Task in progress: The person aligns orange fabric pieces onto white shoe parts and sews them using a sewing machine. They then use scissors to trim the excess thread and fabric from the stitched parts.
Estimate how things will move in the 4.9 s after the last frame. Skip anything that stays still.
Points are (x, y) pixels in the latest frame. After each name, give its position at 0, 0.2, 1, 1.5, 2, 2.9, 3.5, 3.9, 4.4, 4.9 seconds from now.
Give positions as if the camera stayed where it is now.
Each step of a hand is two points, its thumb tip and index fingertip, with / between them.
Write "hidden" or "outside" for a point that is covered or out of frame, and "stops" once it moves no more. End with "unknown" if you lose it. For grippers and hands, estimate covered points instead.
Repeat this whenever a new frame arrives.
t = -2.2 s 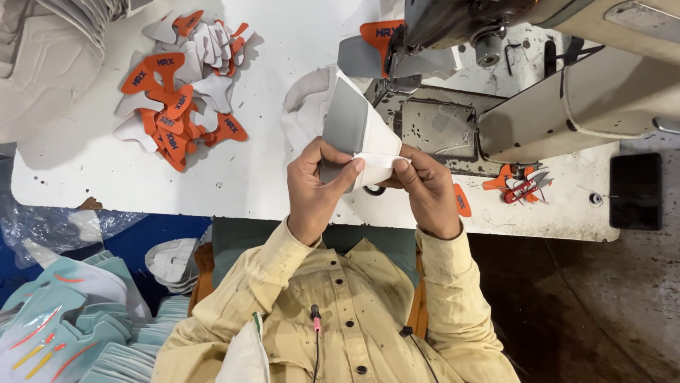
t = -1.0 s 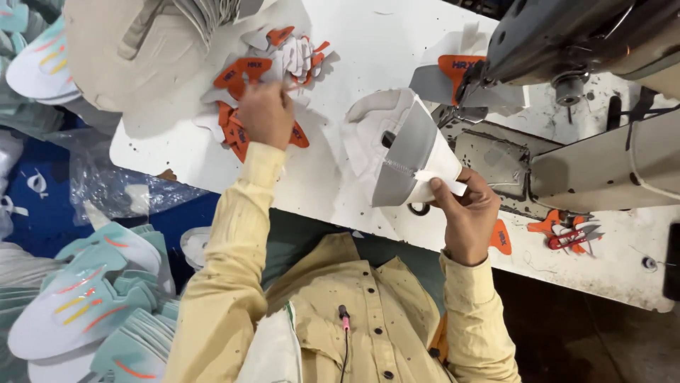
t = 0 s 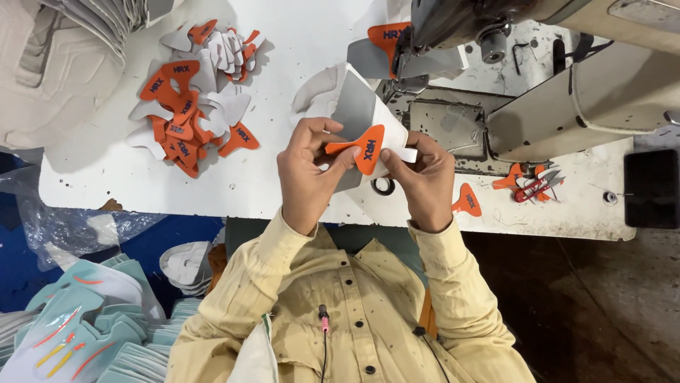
grey and white shoe upper: (353, 119) (353, 118) (336, 122) (351, 165) (407, 189) (399, 88) (402, 84) (400, 78) (399, 70) (396, 67)
orange HRX patch: (363, 149) (363, 149) (353, 158) (355, 198) (397, 208) (393, 91) (395, 86) (389, 71) (388, 57) (384, 44)
left hand: (356, 149)/(338, 127) (356, 148)/(339, 128) (353, 164)/(335, 139) (354, 203)/(349, 170) (398, 218)/(395, 166) (393, 101)/(380, 43) (383, 91)/(373, 36) (375, 68)/(389, 11) (378, 44)/(413, 22) (371, 36)/outside
right hand: (385, 151)/(388, 140) (384, 152)/(388, 140) (367, 163)/(380, 143) (394, 190)/(405, 149) (443, 232)/(408, 187) (449, 113)/(408, 71) (447, 116)/(421, 85) (434, 115)/(417, 81) (398, 119)/(403, 69) (412, 103)/(408, 62)

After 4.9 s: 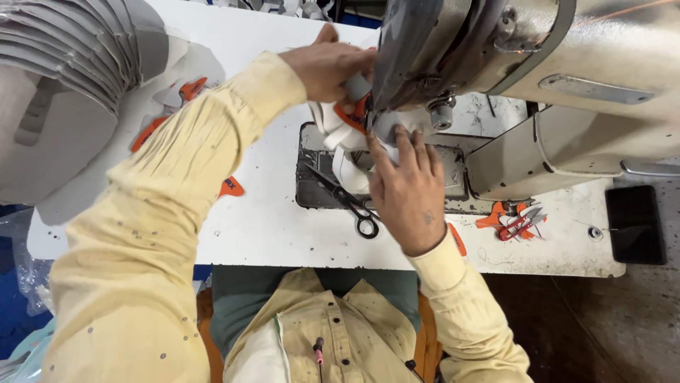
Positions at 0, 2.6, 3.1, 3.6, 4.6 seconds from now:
grey and white shoe upper with orange patch: (356, 106) (356, 106) (356, 106) (356, 106) (291, 121)
grey and white shoe upper: (367, 133) (366, 157) (366, 153) (367, 153) (362, 162)
orange HRX patch: (354, 114) (359, 144) (356, 139) stops
black scissors: (348, 202) (348, 202) (374, 246) (371, 264) (318, 223)
left hand: (344, 103)/(377, 69) (362, 160)/(344, 143) (360, 152)/(343, 137) (356, 143)/(338, 123) (280, 150)/(268, 143)
right hand: (382, 168)/(375, 133) outside (395, 257)/(390, 237) (387, 282)/(386, 266) (318, 224)/(336, 223)

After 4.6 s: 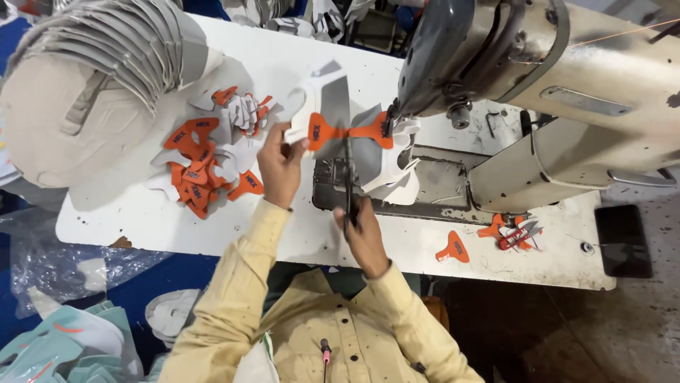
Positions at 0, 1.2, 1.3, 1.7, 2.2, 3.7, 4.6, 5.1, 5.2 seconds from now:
grey and white shoe upper: (380, 154) (386, 140) (385, 138) (378, 132) (386, 136) (392, 135) (401, 121) stops
orange HRX patch: (376, 130) (380, 116) (379, 114) (376, 100) (379, 106) (389, 129) (394, 111) (384, 103) (382, 103)
black scissors: (350, 191) (380, 149) stops
left hand: (308, 138)/(297, 132) (383, 127)/(384, 122) (383, 122)/(384, 114) (383, 111)/(378, 105) (373, 123)/(370, 118) (380, 175)/(382, 142) (364, 135)/(378, 120) (365, 130)/(373, 115) (360, 140)/(370, 117)
right hand: (337, 208)/(352, 211) (391, 178)/(393, 155) (391, 175)/(393, 152) (410, 165)/(401, 136) (421, 157)/(413, 132) (430, 136)/(412, 125) (435, 141)/(421, 128) (542, 173)/(593, 175) (569, 181)/(619, 171)

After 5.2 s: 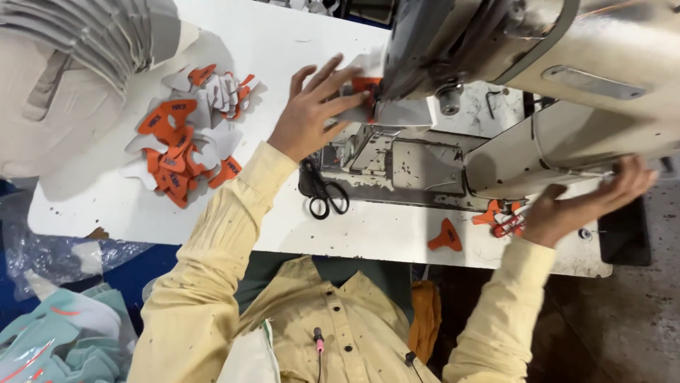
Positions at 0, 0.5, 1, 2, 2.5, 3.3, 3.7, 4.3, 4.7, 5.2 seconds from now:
grey and white shoe upper: (385, 106) (378, 119) stops
orange HRX patch: (367, 88) (376, 102) stops
grey and white shoe upper: (53, 109) (107, 135) (27, 158) (346, 176) (341, 177) (334, 180) (329, 176) (325, 180) (326, 181) (341, 176)
orange HRX patch: (226, 170) (226, 170) (226, 170) (226, 170) (226, 170) (226, 170) (226, 170) (226, 170) (241, 180) (329, 201)
black scissors: (322, 188) (312, 216) (319, 174) stops
left hand: (347, 128)/(357, 103) (86, 178)/(38, 192) outside (371, 201)/(357, 168) (363, 213)/(351, 205) (349, 213)/(338, 214) (349, 206)/(333, 212) (329, 200)/(318, 195) (231, 183)/(223, 182) (312, 204)/(314, 193)
right hand: (573, 173)/(627, 164) (330, 256)/(327, 239) (331, 230)/(323, 221) (402, 211)/(391, 201) (385, 210)/(379, 198) (387, 209)/(377, 196) (370, 214)/(367, 196) (365, 204)/(370, 196) (370, 204)/(373, 196) (372, 200)/(374, 194)

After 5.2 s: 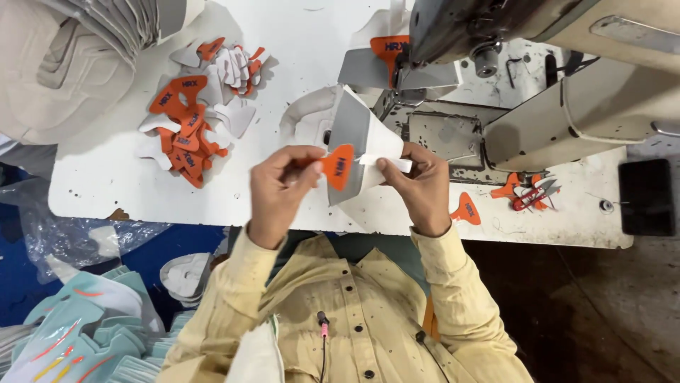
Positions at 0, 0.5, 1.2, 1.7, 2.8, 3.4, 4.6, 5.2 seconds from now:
grey and white shoe upper: (348, 136) (342, 135) (337, 132) (336, 131) (390, 204) (403, 131) (397, 95) (395, 90)
orange HRX patch: (336, 166) (359, 158) (363, 160) (364, 159) (380, 229) (394, 136) (390, 102) (383, 85)
left hand: (319, 166)/(321, 154) (342, 157)/(343, 150) (352, 163)/(354, 152) (354, 166)/(355, 152) (382, 232)/(375, 205) (402, 139)/(391, 99) (384, 102)/(379, 56) (379, 78)/(399, 28)
right hand: (381, 162)/(383, 157) (376, 161)/(378, 153) (375, 161)/(378, 157) (369, 164)/(374, 156) (430, 224)/(394, 210) (445, 154)/(411, 115) (440, 128)/(421, 99) (413, 130)/(408, 91)

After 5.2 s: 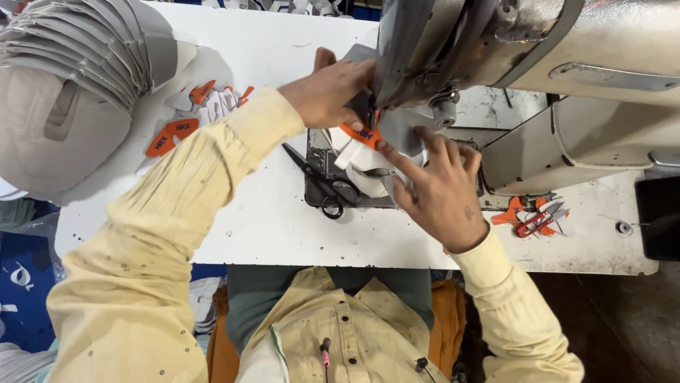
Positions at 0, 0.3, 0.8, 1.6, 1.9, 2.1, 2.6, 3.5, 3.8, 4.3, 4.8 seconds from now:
grey and white shoe upper: (361, 59) (361, 59) (361, 59) (361, 59) (361, 59) (361, 59) (361, 59) (293, 132) (290, 130) (295, 139) (307, 10)
orange HRX patch: (367, 92) (367, 92) (367, 92) (367, 92) (367, 92) (367, 92) (367, 92) (304, 142) (297, 143) (300, 153) (298, 16)
orange HRX patch: (363, 133) (367, 126) (357, 114) (354, 116) (365, 147) (365, 145) (364, 130) (362, 137) stops
black scissors: (324, 184) (324, 184) (324, 184) (324, 184) (324, 184) (324, 184) (328, 198) (334, 222) (331, 222) (330, 194) (334, 223)
left hand: (359, 128)/(374, 81) (357, 110)/(393, 75) (352, 110)/(377, 69) (347, 126)/(339, 82) (369, 164)/(341, 146) (367, 159)/(339, 145) (369, 143)/(337, 141) (296, 159)/(281, 140) (279, 157)/(266, 142) (284, 170)/(275, 157) (326, 143)/(326, 133)
right hand: (391, 182)/(382, 147) (381, 185)/(377, 144) (394, 167)/(383, 130) (422, 153)/(391, 129) (428, 116)/(422, 119) (416, 101)/(411, 90) (420, 114)/(425, 97) (334, 246)/(335, 233) (321, 248)/(335, 233) (314, 218)/(327, 209) (336, 241)/(342, 221)

